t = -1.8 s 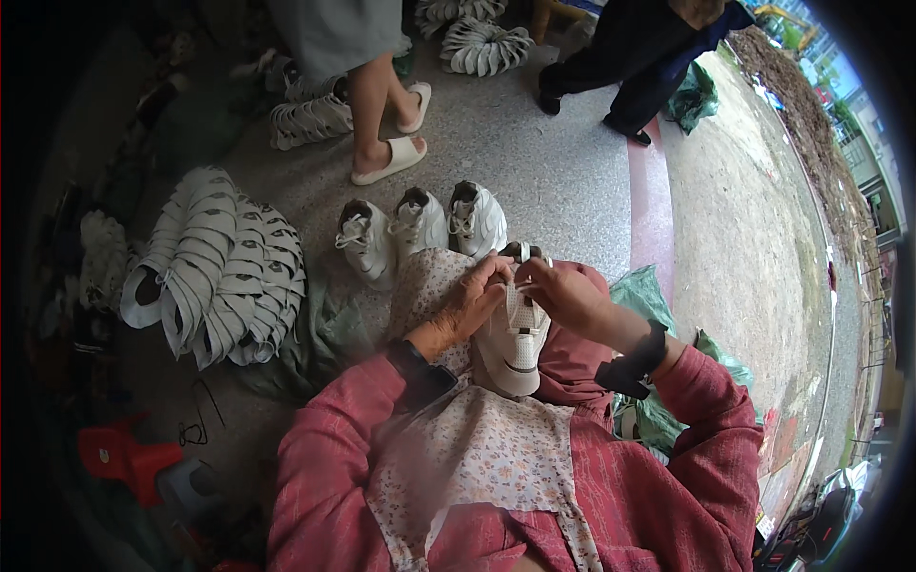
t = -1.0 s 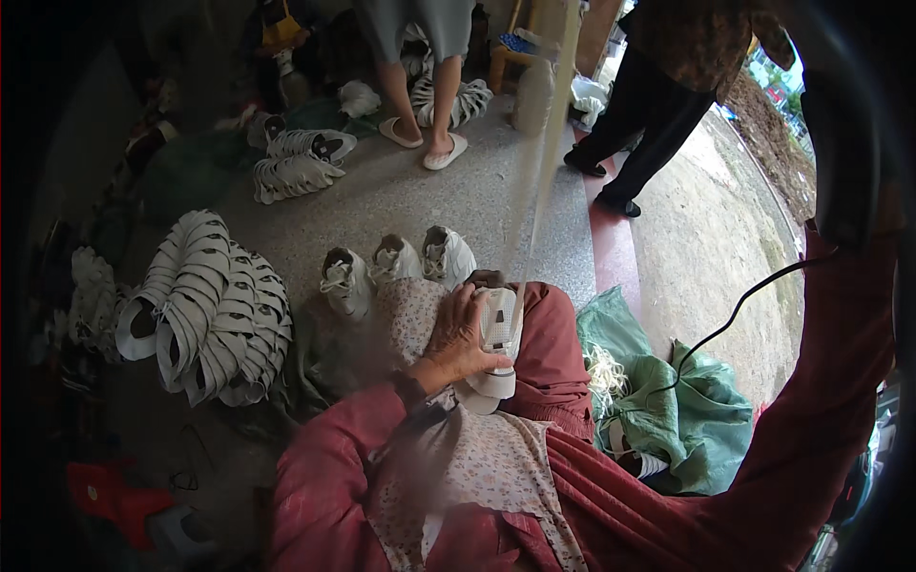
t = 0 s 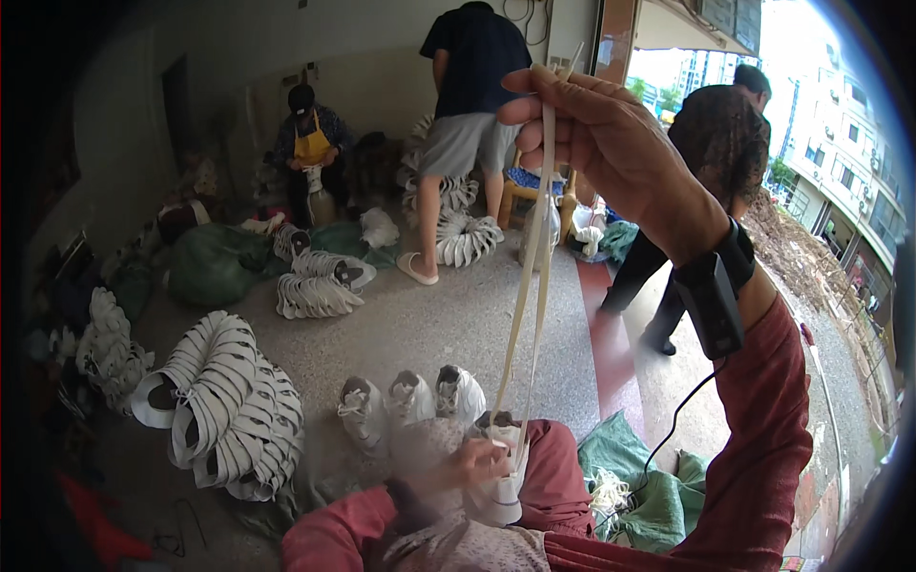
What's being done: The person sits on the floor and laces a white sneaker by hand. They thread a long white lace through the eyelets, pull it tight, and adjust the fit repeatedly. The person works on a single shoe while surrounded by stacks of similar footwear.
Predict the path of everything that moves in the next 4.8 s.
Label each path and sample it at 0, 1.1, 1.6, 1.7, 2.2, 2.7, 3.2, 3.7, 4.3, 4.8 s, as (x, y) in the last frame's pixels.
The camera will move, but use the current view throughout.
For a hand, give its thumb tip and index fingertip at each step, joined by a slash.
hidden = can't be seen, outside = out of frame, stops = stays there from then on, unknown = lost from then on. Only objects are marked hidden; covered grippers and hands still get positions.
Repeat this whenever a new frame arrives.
long white shoelace: (538, 272) (560, 260) (510, 327) (436, 264) (408, 382) (434, 395) (484, 337) (523, 299) (544, 292) (584, 298)
left hand: (502, 470)/(511, 447) (582, 123)/(603, 133) (533, 124)/(550, 143) (413, 75)/(436, 83) (299, 149)/(268, 187) (300, 146)/(306, 157) (477, 40)/(492, 49) (570, 79)/(574, 94) (567, 137)/(567, 150) (517, 341)/(519, 341)
right hand: (552, 73)/(509, 87) (630, 93)/(570, 107) (612, 131)/(582, 134) (600, 215)/(576, 213) (530, 450)/(515, 443) (585, 345)/(571, 352) (653, 125)/(624, 144) (616, 103)/(590, 101) (579, 126)/(559, 123) (627, 92)/(607, 107)

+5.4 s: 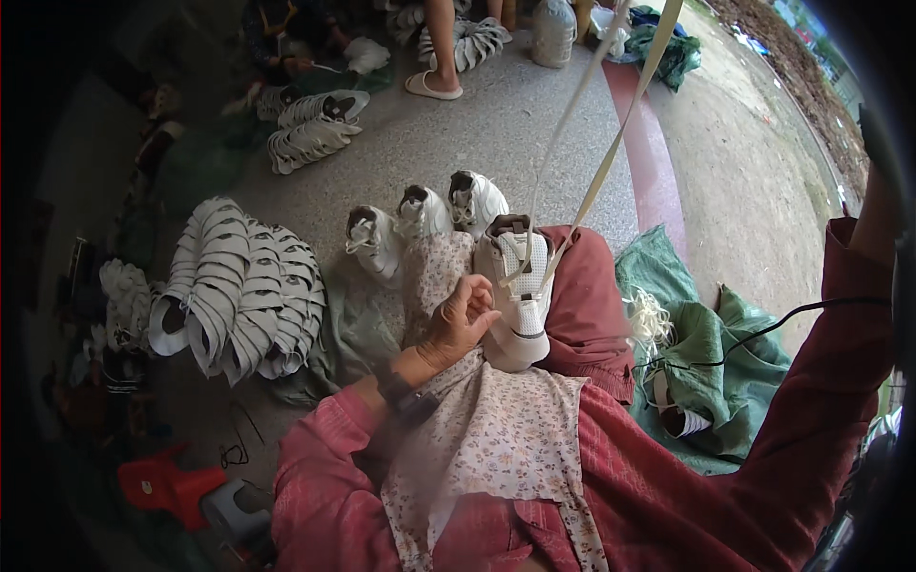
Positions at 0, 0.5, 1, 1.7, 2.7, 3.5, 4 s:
white sneaker: (514, 296) (510, 294) (516, 277) (518, 272) (520, 284) (523, 293) (514, 294)
long white shoelace: (598, 179) (606, 175) (561, 251) (564, 250) (554, 248) (572, 188) (583, 148)
left hand: (494, 315)/(489, 294) (505, 304)/(503, 293) (512, 304)/(507, 294) (509, 315)/(497, 307) (515, 324)/(509, 244) (540, 316)/(523, 239) (533, 319)/(520, 243)
right hand: outside/(696, 4) (699, 25)/(681, 19) (536, 314)/(524, 296) (527, 315)/(521, 307) (560, 262)/(554, 262) unknown

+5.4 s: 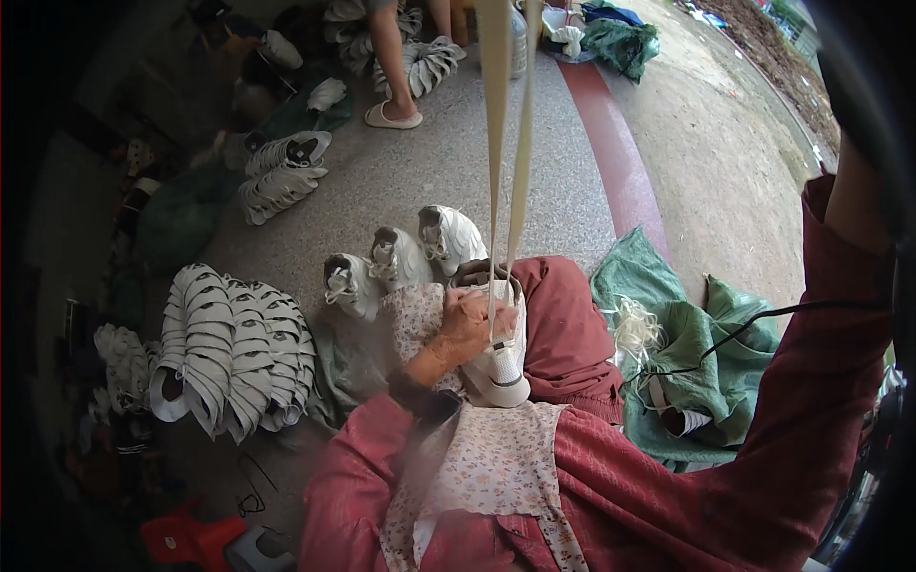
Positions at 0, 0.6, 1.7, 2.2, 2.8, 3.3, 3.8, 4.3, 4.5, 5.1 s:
long white shoelace: hidden (531, 311) (521, 346) (529, 339) (533, 344) (463, 298) (429, 327) (482, 333) (493, 336) (504, 328)
left hand: (513, 323)/(504, 322) (364, 299)/(373, 321) (506, 330)/(506, 320) (506, 333)/(508, 326) (509, 336)/(508, 328) (408, 283)/(404, 283) (319, 330)/(308, 314) (468, 341)/(462, 315) (484, 341)/(477, 324) (494, 324)/(476, 326)

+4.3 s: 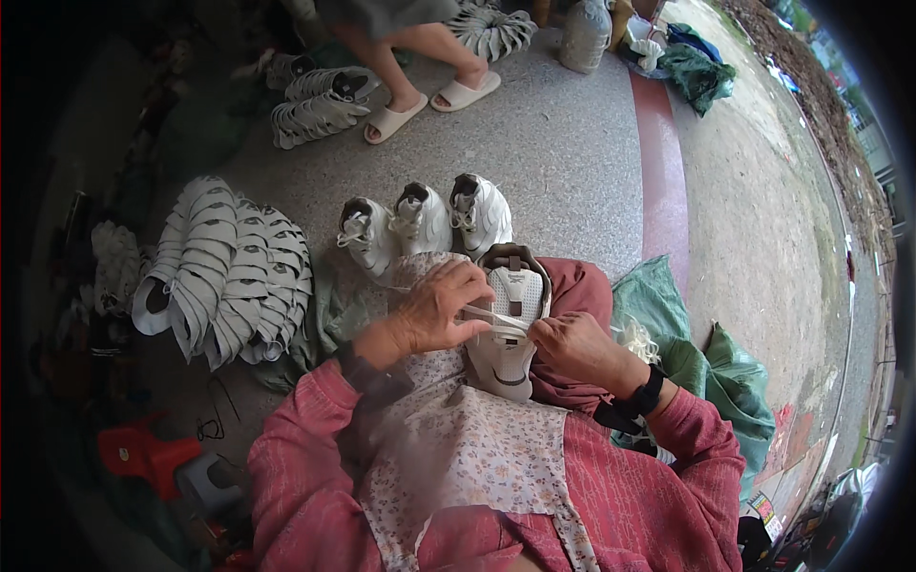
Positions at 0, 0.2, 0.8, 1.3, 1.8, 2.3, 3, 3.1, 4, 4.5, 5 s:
long white shoelace: (501, 323) (511, 330) (524, 324) (515, 325) (477, 321) (522, 326) (394, 304) (377, 310) (425, 372) (459, 357) (460, 357)
left hand: (486, 328)/(486, 300) (501, 332)/(499, 313) (516, 318)/(496, 314) (507, 317)/(491, 314) (477, 280)/(467, 274) (437, 371)/(427, 381) (181, 274)/(175, 235) (177, 297)/(167, 257) (325, 296)/(332, 281) (477, 332)/(468, 331) (477, 327)/(481, 303)
right hand: (545, 347)/(544, 338) (541, 341)/(544, 336) (560, 335)/(550, 319) (553, 328)/(536, 313) (522, 322)/(527, 311) (659, 265)/(651, 261) (520, 336)/(519, 328) (518, 336)/(517, 328) (501, 345)/(499, 338) (506, 359)/(491, 343) (505, 351)/(494, 338)

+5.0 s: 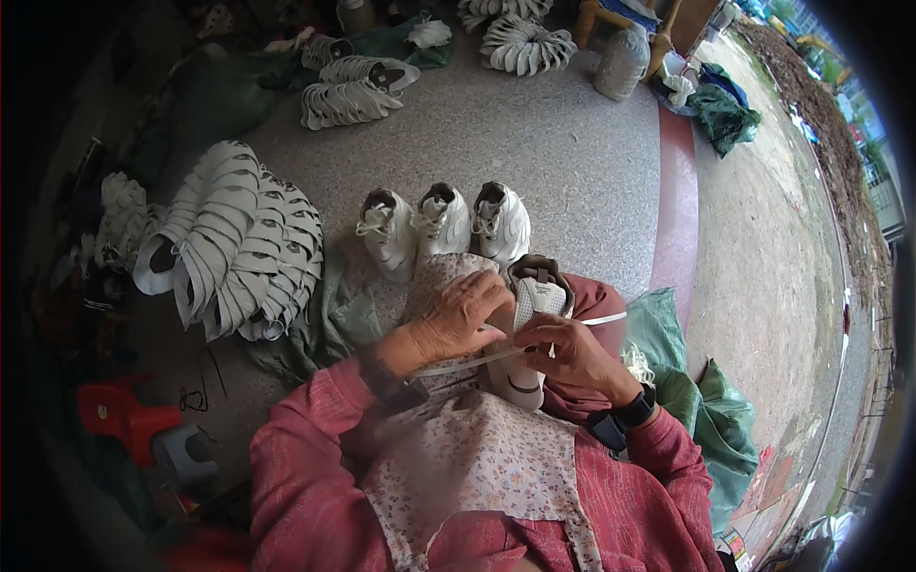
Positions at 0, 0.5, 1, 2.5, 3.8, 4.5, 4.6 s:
long white shoelace: (479, 360) (481, 360) (569, 320) (631, 312) (536, 332) (575, 353) (545, 367)
left hand: (499, 333)/(507, 310) (500, 338)/(502, 319) (523, 357)/(514, 332) (515, 340)/(545, 333) (339, 300)/(338, 283) (550, 326)/(540, 319) (551, 335)/(536, 326)
right hand: (526, 360)/(517, 346) (519, 339)/(511, 327) (617, 249)/(615, 250) (773, 288)/(770, 273) (726, 332)/(725, 326) (560, 414)/(547, 401) (568, 431)/(548, 411)

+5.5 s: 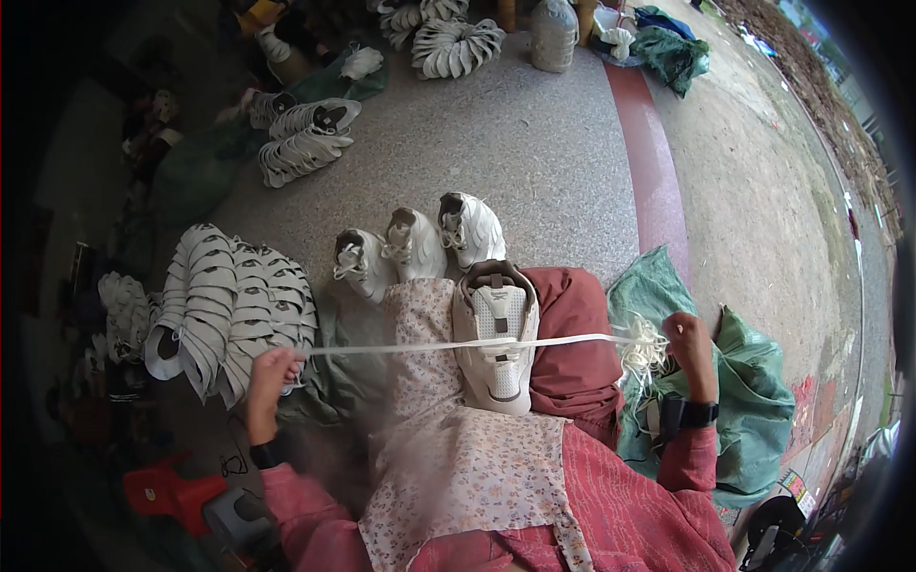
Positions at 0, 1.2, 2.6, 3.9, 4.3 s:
long white shoelace: (501, 343) (531, 345) (432, 292) (496, 341) (501, 338)
left hand: (290, 340)/(297, 349) (526, 334)/(523, 325) (323, 244)/(317, 235) (502, 288)/(497, 299) (492, 337)/(485, 322)
right hand: (667, 325)/(666, 328) (546, 338)/(543, 342) (544, 319)/(540, 308) (546, 331)/(541, 336) (524, 319)/(523, 308)

